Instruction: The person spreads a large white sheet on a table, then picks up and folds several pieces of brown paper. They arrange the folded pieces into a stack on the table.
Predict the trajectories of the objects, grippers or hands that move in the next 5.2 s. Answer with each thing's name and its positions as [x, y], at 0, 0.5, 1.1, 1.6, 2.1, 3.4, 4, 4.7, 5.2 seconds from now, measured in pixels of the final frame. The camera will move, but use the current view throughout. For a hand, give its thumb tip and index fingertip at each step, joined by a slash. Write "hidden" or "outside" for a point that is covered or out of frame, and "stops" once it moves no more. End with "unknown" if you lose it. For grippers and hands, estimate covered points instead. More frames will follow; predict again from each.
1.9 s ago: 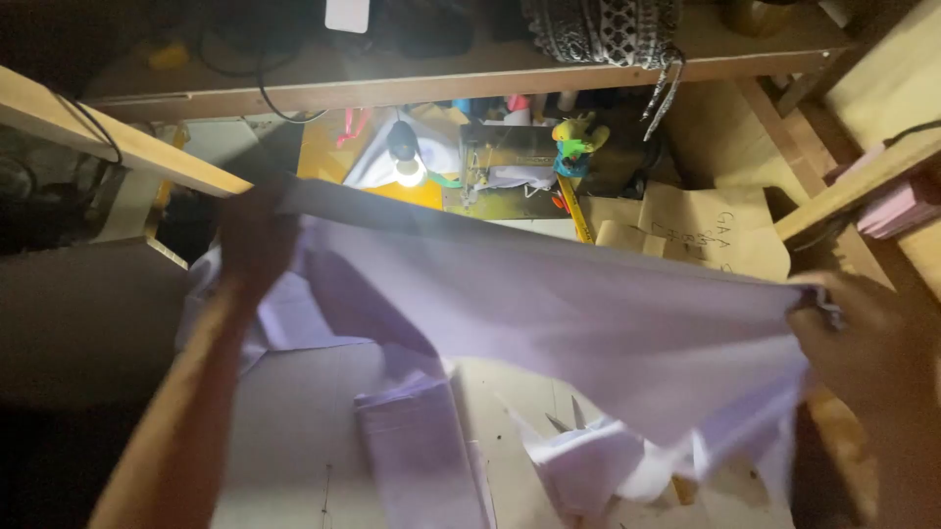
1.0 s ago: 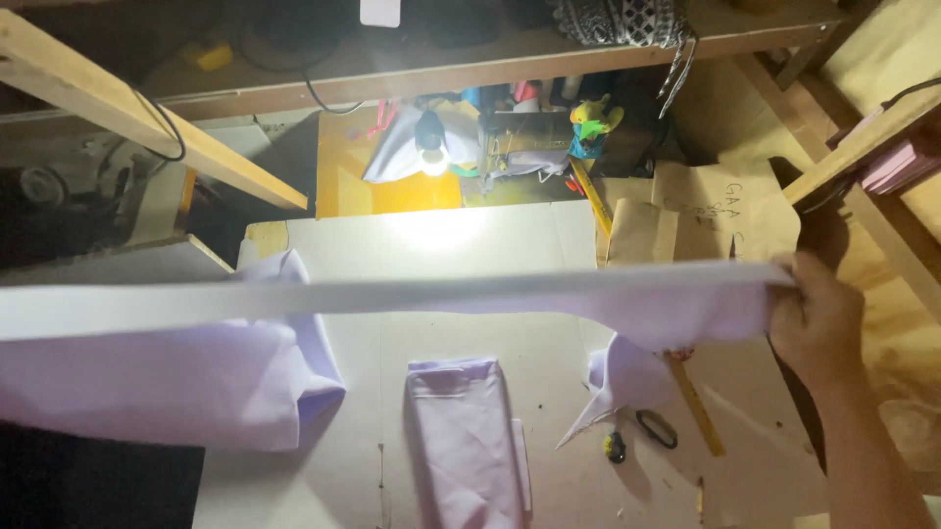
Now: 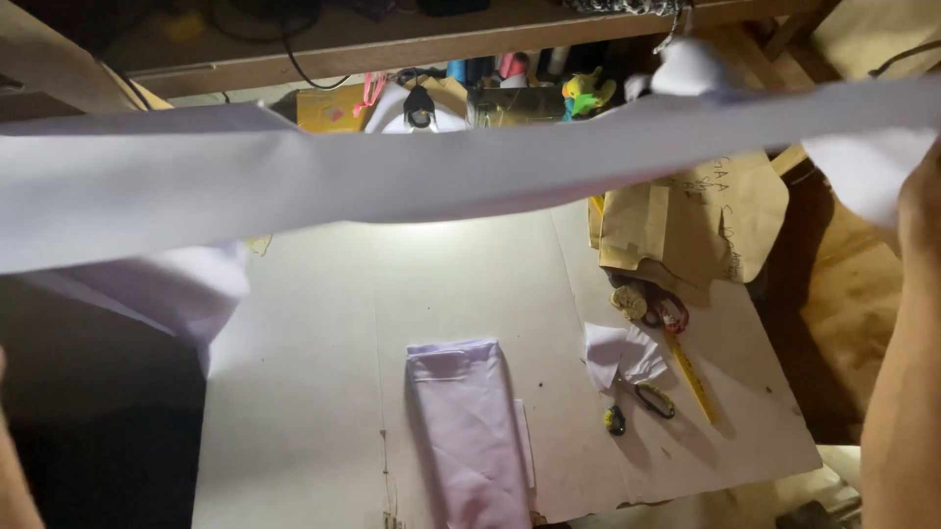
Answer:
large white fabric sheet: [426, 176] [437, 276] [444, 292] [434, 302] [435, 304] [434, 296] [450, 294] [402, 334] [406, 330]
small folded white cloth: [468, 433] [468, 433] [467, 447] [546, 435] [505, 326] [360, 159] [367, 175] stops
left hand: outside/[18, 191] [219, 369]/[209, 329] [249, 397]/[243, 374] [274, 392]/[265, 418] [305, 402]/[313, 418] [295, 408]/[315, 421] [308, 397]/[318, 418] [273, 415]/[284, 416] [331, 413]/[328, 429]
right hand: [893, 117]/[883, 92] [649, 311]/[637, 302] [473, 460]/[507, 449] [573, 478]/[592, 434] [517, 316]/[514, 289] [364, 150]/[368, 126] [526, 349]/[533, 320] [596, 405]/[606, 392] [642, 376]/[653, 371]

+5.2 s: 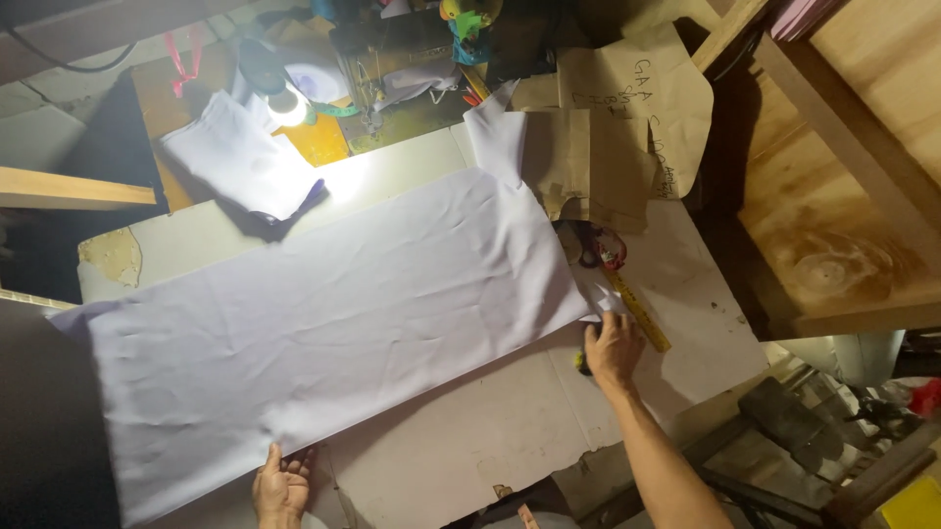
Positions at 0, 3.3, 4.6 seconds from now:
large white fabric sheet: [338, 331] [437, 185] [437, 185]
large brown envelope: [640, 110] [643, 114] [556, 227]
creased folded brown paper pattern: [563, 165] [563, 165] [416, 302]
left hand: [275, 439]/[276, 456] [532, 334]/[531, 340] [403, 353]/[381, 338]
right hand: [592, 326]/[602, 319] [686, 153]/[742, 137] [566, 296]/[549, 289]

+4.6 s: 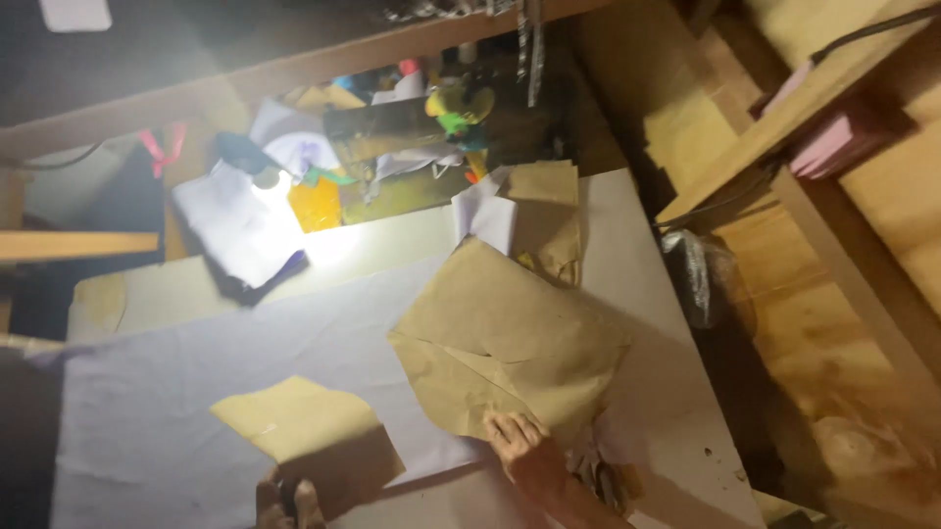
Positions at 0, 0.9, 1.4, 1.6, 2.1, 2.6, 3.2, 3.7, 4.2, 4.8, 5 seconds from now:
large brown envelope: [510, 345] [516, 329] [516, 329] [516, 329] [516, 329] [516, 329] [516, 329] [516, 329] [516, 329] [489, 350] [489, 350]
creased folded brown paper pattern: [309, 438] [459, 373] [460, 371] [459, 371] [459, 366] [460, 366] [410, 360] [418, 343] [392, 406] hidden hidden
taped folded brown paper pattern: [544, 217] [540, 207] [540, 210] [541, 210] [600, 211] [590, 333] [453, 362] [469, 367] [398, 401] [283, 476] [283, 476]
left hand: [298, 483]/[283, 458] [444, 418]/[426, 413] [461, 413]/[452, 407] [460, 415]/[451, 410] [467, 361]/[413, 334] [450, 360]/[409, 337] [396, 366]/[413, 377] [442, 367]/[428, 372] [371, 399]/[358, 387] [352, 438]/[349, 413] [454, 415]/[457, 396]
right hand: [507, 428]/[490, 416] [563, 250]/[596, 254] [538, 252]/[581, 245] [536, 256]/[567, 250] [614, 238]/[620, 227] [615, 382]/[626, 352] [493, 391]/[496, 364] [499, 383]/[522, 368] [491, 411]/[514, 393] [529, 405]/[526, 372] [543, 408]/[535, 395]

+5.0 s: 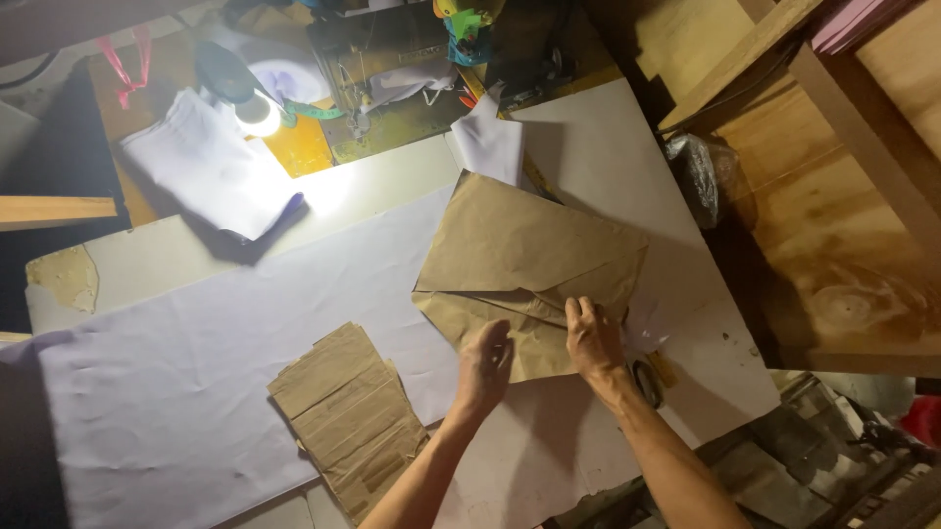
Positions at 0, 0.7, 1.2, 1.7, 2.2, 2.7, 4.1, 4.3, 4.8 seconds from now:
large brown envelope: [529, 272] [558, 258] [550, 254] [533, 265] [513, 268] [513, 268] [538, 267] [543, 261] [545, 260]
taped folded brown paper pattern: [350, 423] [350, 423] [350, 423] [350, 423] [350, 423] [350, 423] [349, 461] [354, 475] [358, 475]
brown paper pattern with curved notch: hidden hidden [452, 351] [378, 377] [430, 316] [441, 261] [330, 361] stops
left hand: [506, 339]/[503, 322] [539, 281]/[530, 280] [436, 371]/[443, 374] [364, 403]/[371, 401] [360, 360]/[355, 350] [337, 428]/[320, 417] [347, 474]/[334, 474] [335, 482]/[331, 486] [341, 498]/[333, 507]
right hand: [582, 323]/[574, 312] [589, 301]/[582, 296] [580, 311]/[575, 300] [559, 318]/[564, 300] [488, 325]/[490, 333] [496, 290]/[494, 290] [507, 327]/[509, 287] [528, 323]/[530, 275] [558, 312]/[548, 267]

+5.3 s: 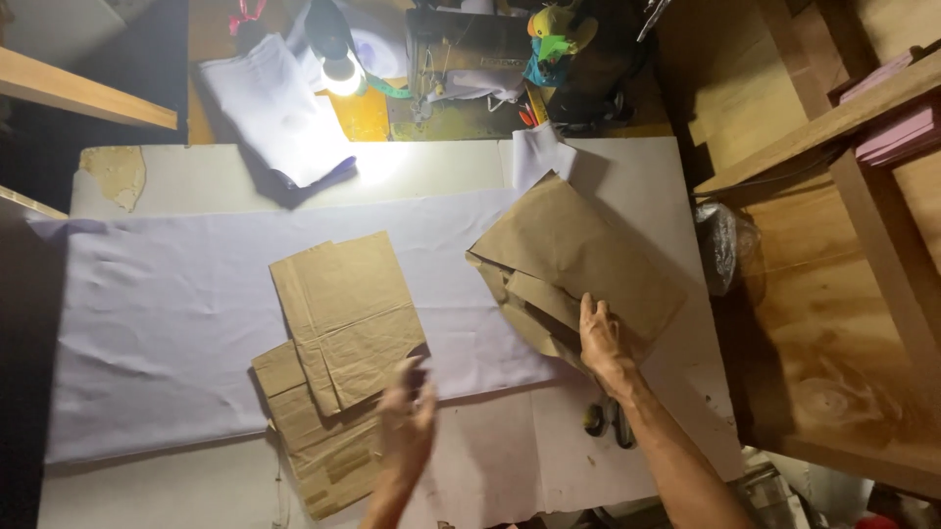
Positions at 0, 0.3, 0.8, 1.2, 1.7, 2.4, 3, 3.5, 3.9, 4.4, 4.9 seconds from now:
long brown paper pattern with handwriting: hidden hidden [562, 332] [543, 287] [477, 340] [460, 355] [443, 370] [448, 361] [465, 333] [396, 396] [411, 438]
left hand: [429, 384]/[421, 361] [570, 352]/[567, 330] [573, 311]/[541, 327] [586, 289]/[569, 299] [465, 360]/[463, 357] [368, 378]/[381, 377] [387, 406]/[384, 400] [392, 435]/[401, 398] [295, 447]/[297, 421] [220, 498]/[221, 479] outside/[231, 528]
right hand: [597, 347]/[588, 296] [617, 363]/[604, 306] [633, 321]/[631, 314] [621, 323]/[615, 317] [588, 332]/[592, 316] [525, 353]/[535, 359] [415, 435]/[415, 378] [412, 420]/[412, 393] [596, 343]/[602, 381] [537, 377]/[545, 382] [553, 399]/[566, 381]

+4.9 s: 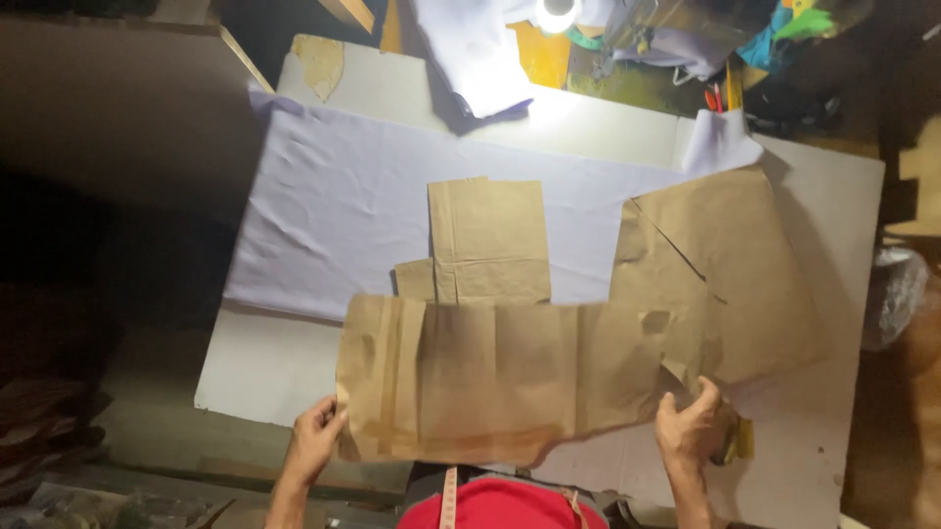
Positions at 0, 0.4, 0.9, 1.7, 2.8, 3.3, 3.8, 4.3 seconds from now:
brown paper pattern with curved notch: [488, 242] [488, 242] [478, 244] [383, 304] [391, 306] [397, 299] [431, 275] [510, 225]
long brown paper pattern with handwriting: [515, 379] [478, 389] [477, 400] stops
left hand: [346, 407]/[356, 400] [328, 429]/[335, 417] [348, 377]/[326, 356] [368, 321]/[364, 318] [365, 331]/[365, 323] [416, 375]/[401, 342] [414, 341]/[411, 323] [397, 284]/[406, 276]
right hand: [670, 390]/[691, 377] [517, 282]/[555, 266] [509, 278]/[547, 267] [446, 361]/[453, 338] [414, 309]/[425, 315] [454, 316]/[457, 305] [467, 278]/[471, 279] [557, 241]/[555, 213]

